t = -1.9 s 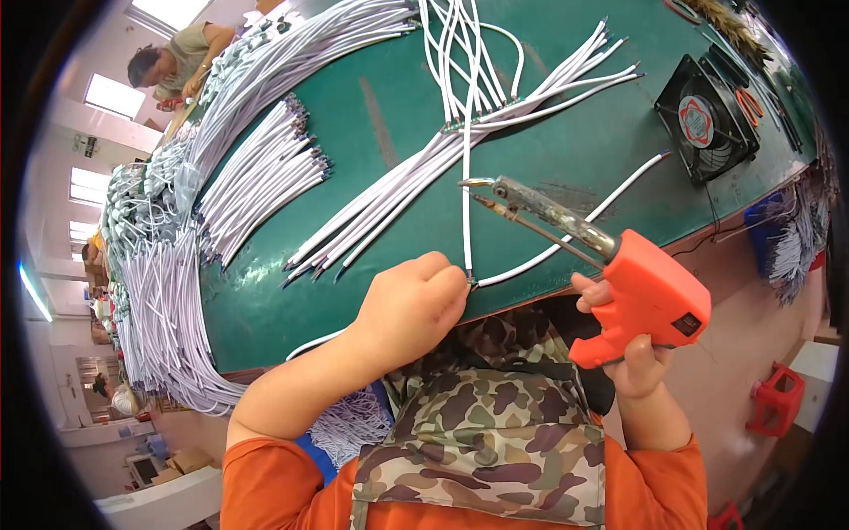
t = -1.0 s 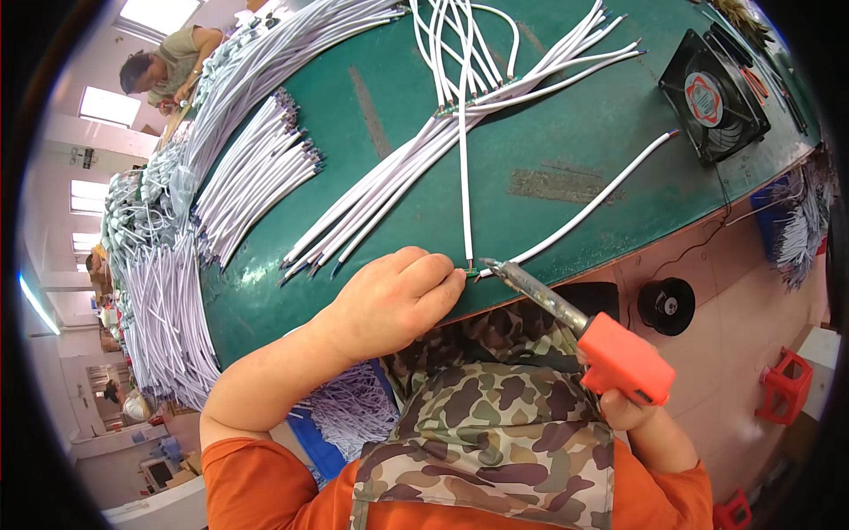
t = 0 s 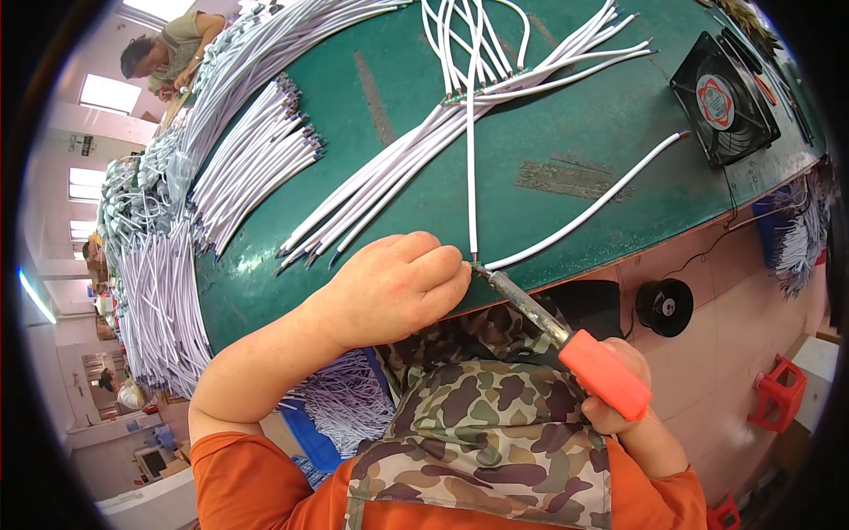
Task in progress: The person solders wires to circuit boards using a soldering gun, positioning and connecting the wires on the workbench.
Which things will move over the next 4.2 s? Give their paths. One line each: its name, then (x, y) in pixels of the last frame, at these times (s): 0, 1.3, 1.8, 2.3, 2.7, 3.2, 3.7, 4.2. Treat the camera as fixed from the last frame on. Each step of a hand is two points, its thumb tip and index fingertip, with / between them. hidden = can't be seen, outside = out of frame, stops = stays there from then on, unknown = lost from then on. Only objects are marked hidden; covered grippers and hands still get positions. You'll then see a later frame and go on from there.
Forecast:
orange soldering gun: (589, 363) (613, 370) (671, 352) (719, 345) (767, 344) hidden (591, 178) (559, 182)
three white wires joined to a small circuit board: (476, 266) (476, 267) (478, 262) (457, 257) (441, 269) (62, 201) (483, 226) (478, 236)
left hand: (433, 296)/(463, 272) (436, 293)/(460, 272) (466, 269)/(490, 253) (445, 256)/(451, 259) (411, 277)/(436, 280) (54, 194)/(53, 195) (477, 229)/(465, 195) (468, 249)/(463, 219)
right hand: (586, 398)/(584, 379) (600, 402)/(596, 378) (636, 396)/(638, 363) (695, 387)/(688, 358) (730, 398)/(749, 330) (788, 430)/(815, 332) (615, 242)/(564, 169) (575, 248)/(533, 184)

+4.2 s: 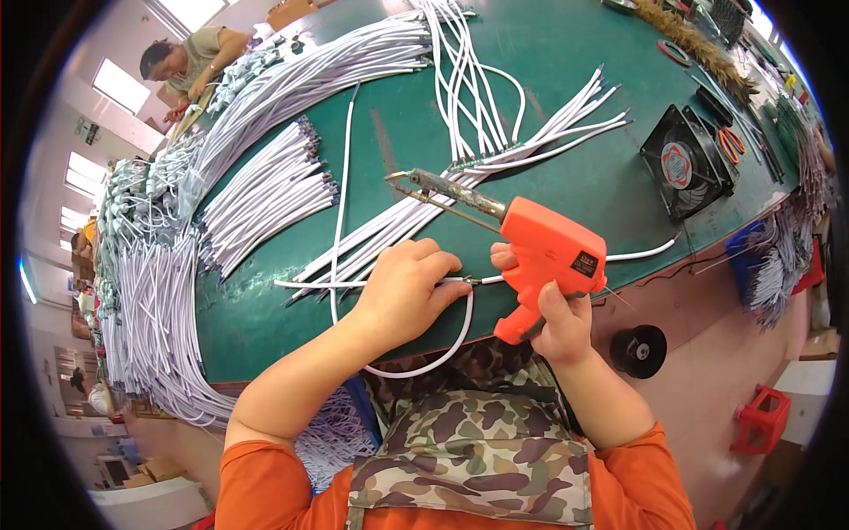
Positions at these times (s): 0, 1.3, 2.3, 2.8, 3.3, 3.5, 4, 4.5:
orange soldering gun: (539, 240) (528, 247) (589, 365) (585, 365) (584, 369) (595, 371) (638, 362) (736, 370)
three white wires joined to a small circuit board: (472, 281) (477, 297) (477, 301) (477, 299) (477, 300) (477, 301) (468, 303) (467, 327)
left hand: (462, 293)/(459, 268) (450, 313)/(467, 299) (447, 323)/(467, 303) (448, 323)/(469, 302) unknown
right hand: (549, 289)/(519, 241) (537, 301)/(514, 249) (585, 407)/(573, 388) (582, 411)/(572, 382) (576, 412)/(569, 392) (583, 414)/(575, 401) (624, 421)/(603, 373) (720, 426)/(715, 353)

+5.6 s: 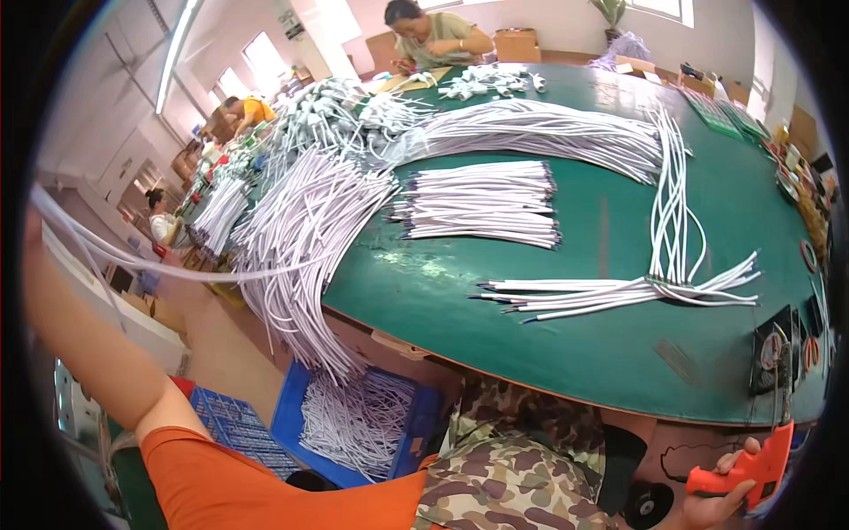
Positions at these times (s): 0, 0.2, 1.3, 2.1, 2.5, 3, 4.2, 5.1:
orange soldering gun: (767, 458) (762, 446) (736, 441) (743, 474) (723, 418) (693, 373) (684, 444) (634, 491)
three white wires joined to a small circuit board: hidden hidden hidden (682, 285) (621, 383) (613, 390) stops
right hand: (752, 490)/(765, 444) (750, 477)/(758, 425) (721, 470)/(726, 439) (724, 504)/(728, 468) (705, 461)/(711, 410) (686, 412)/(685, 368) (659, 475)/(664, 444) (606, 510)/(627, 486)

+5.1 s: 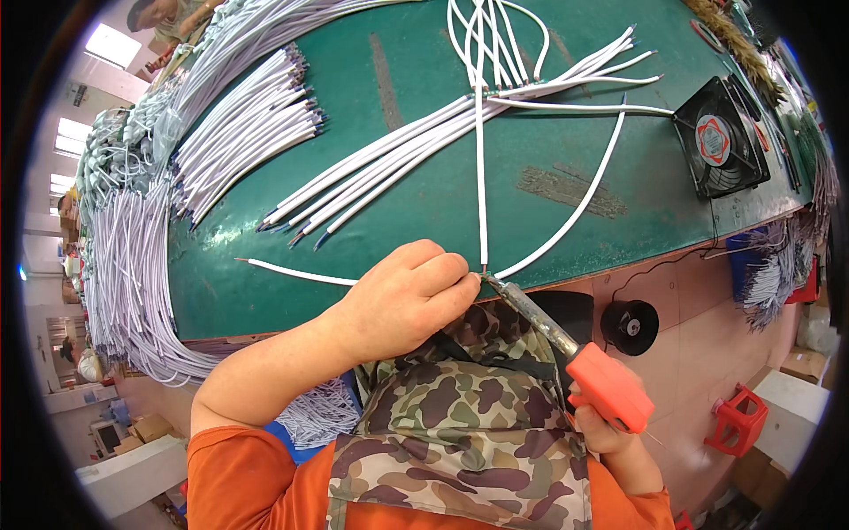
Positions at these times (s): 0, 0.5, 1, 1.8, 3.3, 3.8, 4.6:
orange soldering gun: (597, 376) (593, 380) (591, 382) (608, 381) (623, 376) (633, 373) (753, 381)
three white wires joined to a small circuit board: (484, 276) (485, 276) (485, 276) (484, 276) (485, 276) (484, 275) (245, 1)
left hand: (451, 300)/(474, 282) (450, 301)/(473, 283) (450, 301)/(473, 283) (448, 303)/(474, 281) (447, 304)/(473, 282) (443, 301)/(470, 281) (208, 46)/(234, 2)
right hand: (572, 409)/(582, 375) (574, 403)/(580, 386) (572, 407)/(581, 382) (578, 414)/(588, 384) (585, 413)/(598, 388) (600, 407)/(604, 386) (720, 414)/(738, 371)

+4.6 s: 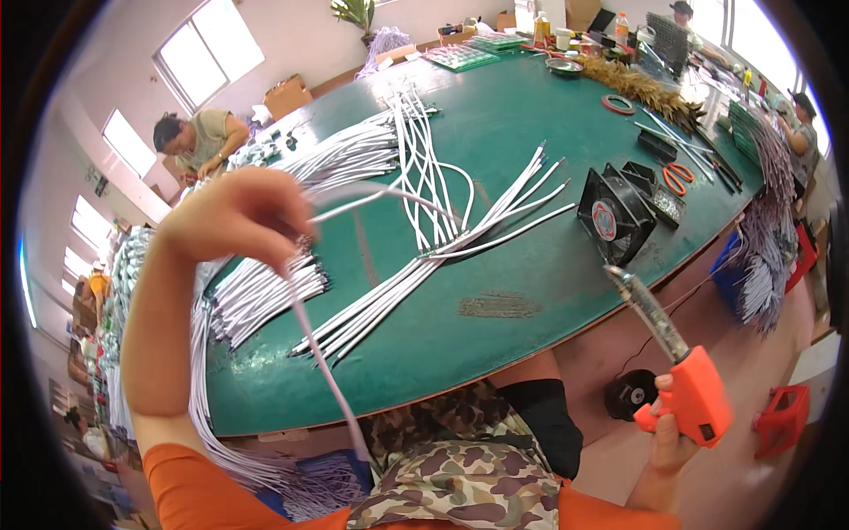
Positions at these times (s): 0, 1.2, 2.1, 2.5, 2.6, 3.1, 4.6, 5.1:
orange soldering gun: (691, 384) (481, 291) (463, 297) (460, 299) (461, 299) (549, 326) (543, 414) (537, 420)
three white wires joined to a small circuit board: (289, 238) (431, 337) (436, 348) (441, 351) (440, 350) (446, 353) stops
left hand: (278, 260)/(284, 237) (420, 345)/(418, 324) (425, 363)/(432, 352) (428, 369)/(437, 355) stops
right hand: (662, 422)/(674, 384) (483, 327)/(461, 303) (464, 336)/(448, 310) (461, 338)/(448, 310) (463, 337)/(449, 309) (539, 371)/(532, 332) (526, 448)/(528, 417) (525, 446)/(527, 424)

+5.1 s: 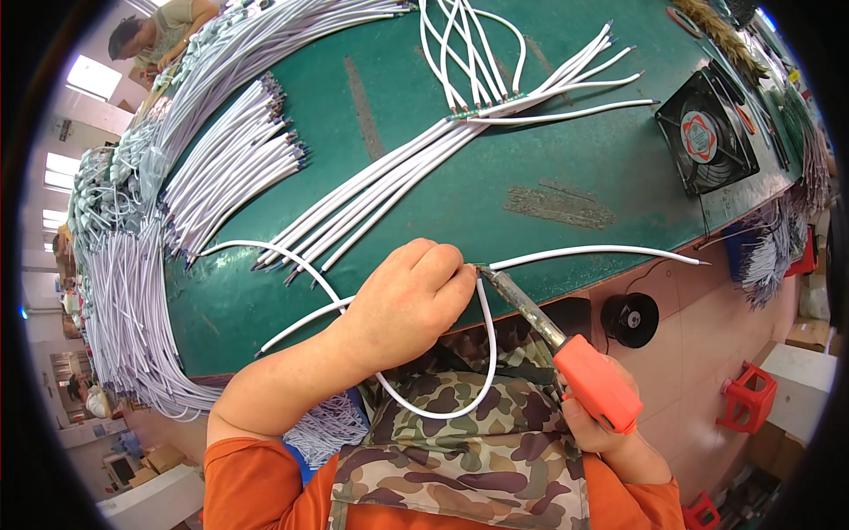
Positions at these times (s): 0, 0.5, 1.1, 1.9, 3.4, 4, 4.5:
orange soldering gun: (585, 370) (592, 374) (599, 373) (733, 381) (748, 305) (717, 291) (717, 298)
three white wires joined to a small circuit board: (480, 269) (479, 269) (480, 268) (452, 308) hidden hidden hidden
left hand: (455, 291)/(469, 271) (454, 294)/(468, 271) (454, 294)/(468, 271) (448, 332)/(448, 305) unknown
right hand: (565, 400)/(574, 376) (571, 399)/(573, 379) (574, 403)/(583, 373) (684, 416)/(707, 358) (708, 338)/(737, 264) (676, 327)/(693, 276) (677, 342)/(687, 296)

